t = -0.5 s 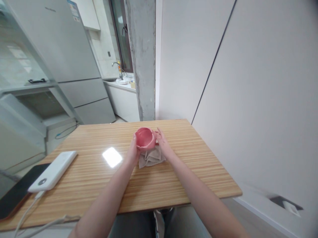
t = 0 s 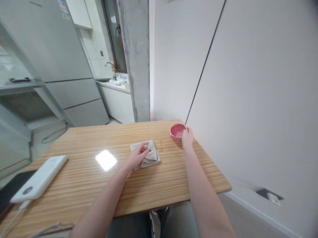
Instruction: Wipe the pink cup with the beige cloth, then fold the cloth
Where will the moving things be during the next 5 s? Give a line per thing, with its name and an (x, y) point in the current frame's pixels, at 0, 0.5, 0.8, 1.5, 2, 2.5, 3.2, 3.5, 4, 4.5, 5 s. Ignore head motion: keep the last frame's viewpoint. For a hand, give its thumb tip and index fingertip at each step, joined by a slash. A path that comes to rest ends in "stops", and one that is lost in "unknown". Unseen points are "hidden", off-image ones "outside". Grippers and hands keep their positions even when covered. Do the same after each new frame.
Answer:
pink cup: (178, 133) (184, 135) stops
beige cloth: (147, 153) (146, 153) (146, 153) (140, 146) (148, 149) (144, 144) (139, 149) (139, 149) (142, 150) (192, 156) (192, 156)
left hand: (150, 150)/(149, 145) (151, 155)/(151, 153) (151, 166)/(151, 156) (125, 137)/(128, 137) (129, 147)/(126, 142) (124, 149)/(121, 138) (127, 140)/(124, 133) (147, 155)/(153, 152) (146, 147)/(147, 144) (150, 154)/(152, 154) (147, 157)/(148, 157)
right hand: (184, 131)/(183, 127) (191, 133)/(191, 131) (192, 133)/(193, 132) (156, 146)/(156, 145) (165, 143)/(165, 137) (163, 143)/(164, 138) (151, 150)/(149, 148) (149, 154)/(147, 152) (150, 148)/(150, 148) (201, 155)/(202, 152) (158, 152)/(155, 148)

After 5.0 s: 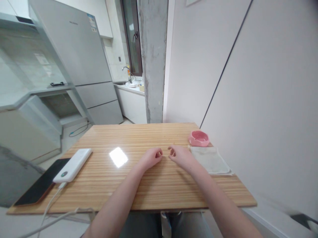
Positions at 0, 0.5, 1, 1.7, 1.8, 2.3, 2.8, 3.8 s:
pink cup: (199, 139) (199, 139) (199, 139) (197, 137) (190, 135) (153, 140) (111, 139) (108, 143)
left hand: (160, 157)/(162, 157) (159, 157)/(161, 155) (161, 155)/(161, 156) (161, 154)/(161, 155) (160, 153)/(162, 150) (155, 149)/(154, 147) (118, 142)/(114, 141) (133, 142)/(133, 139)
right hand: (172, 153)/(168, 149) (158, 154)/(153, 152) (185, 139)/(185, 133) (190, 139)/(190, 139) (184, 139)/(185, 138) (155, 148)/(155, 144) (157, 144)/(157, 134) (189, 146)/(187, 143)

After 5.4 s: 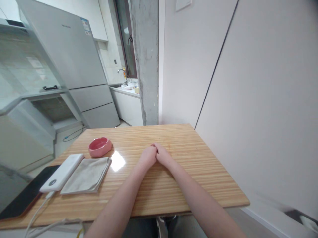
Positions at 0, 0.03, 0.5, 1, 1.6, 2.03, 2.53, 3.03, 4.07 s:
pink cup: (100, 147) (100, 147) (100, 147) (126, 148) (153, 148) (155, 150) stops
beige cloth: (88, 175) (88, 175) (88, 175) (88, 175) (88, 175) (88, 175) (91, 174) (126, 162) (156, 150)
right hand: (155, 153)/(149, 147) (156, 153)/(149, 148) (155, 152)/(150, 148) (154, 147)/(152, 142) (159, 140)/(156, 137) (159, 144)/(155, 141) (159, 139)/(156, 140) (161, 137)/(159, 133) (154, 163)/(153, 155)

